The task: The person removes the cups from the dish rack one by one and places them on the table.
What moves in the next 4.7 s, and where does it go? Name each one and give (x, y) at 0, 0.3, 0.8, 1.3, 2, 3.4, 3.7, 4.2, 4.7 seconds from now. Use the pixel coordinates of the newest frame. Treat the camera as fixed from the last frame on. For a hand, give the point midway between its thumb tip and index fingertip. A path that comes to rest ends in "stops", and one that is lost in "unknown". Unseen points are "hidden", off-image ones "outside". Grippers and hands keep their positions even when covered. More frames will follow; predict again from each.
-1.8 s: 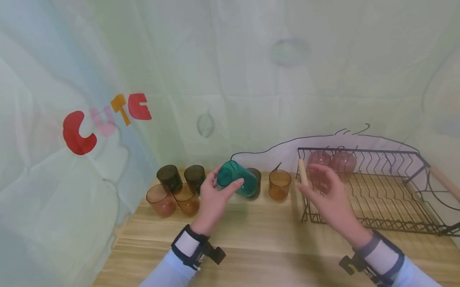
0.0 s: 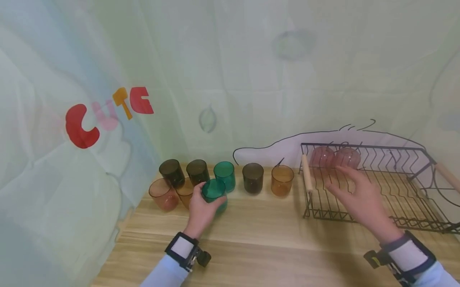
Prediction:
pink glass cup: (348, 159) (348, 159) (348, 159) (348, 159) (348, 159) (345, 159) (349, 160) (352, 158) (333, 160)
left hand: (207, 188) (209, 189) (207, 188) (215, 180) (249, 190) (254, 212) (253, 213) (248, 202) (244, 191)
right hand: (322, 173) (321, 174) (321, 174) (326, 168) (339, 151) (328, 157) (330, 159) (342, 150) (322, 157)

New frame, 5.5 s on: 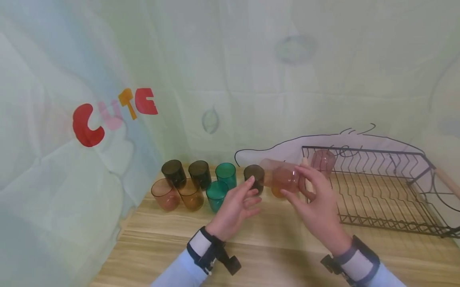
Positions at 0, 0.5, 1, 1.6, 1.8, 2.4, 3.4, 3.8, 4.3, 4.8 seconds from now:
pink glass cup: (280, 175) (271, 185) (268, 187) (268, 187) (269, 186) (254, 181) (250, 195) stops
left hand: (243, 179) (249, 179) (249, 179) (250, 178) (249, 177) (243, 173) (245, 188) (246, 189) (245, 189) (241, 181)
right hand: (279, 179) (267, 193) (269, 195) (269, 197) (270, 197) (282, 187) (309, 176) (309, 177) (309, 177) (312, 174)

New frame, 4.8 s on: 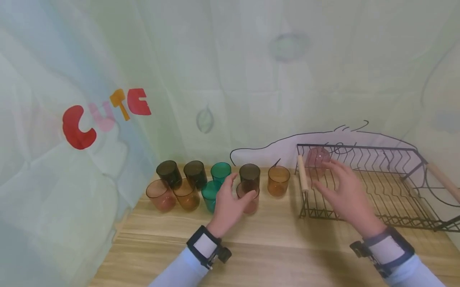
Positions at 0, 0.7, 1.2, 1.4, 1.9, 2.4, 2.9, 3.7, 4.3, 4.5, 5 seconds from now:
pink glass cup: (318, 159) (318, 159) (315, 158) (314, 158) (321, 157) (323, 152) (298, 158) (269, 172) (266, 178) stops
left hand: (237, 181) (234, 195) (236, 202) (236, 204) (237, 203) (236, 197) (234, 181) (241, 172) (246, 171) stops
right hand: (307, 172) (309, 157) (300, 160) (301, 157) (307, 162) (313, 151) (298, 159) (268, 177) (264, 185) (264, 186) (269, 186)

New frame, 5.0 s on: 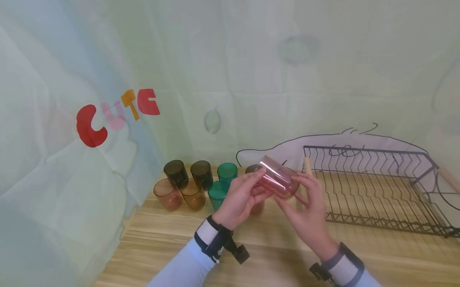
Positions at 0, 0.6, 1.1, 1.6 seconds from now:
pink glass cup: (277, 178) (272, 176) (279, 188) (283, 198)
left hand: (257, 171) (257, 169) (271, 183) (275, 192)
right hand: (276, 187) (301, 174) (312, 175) (312, 179)

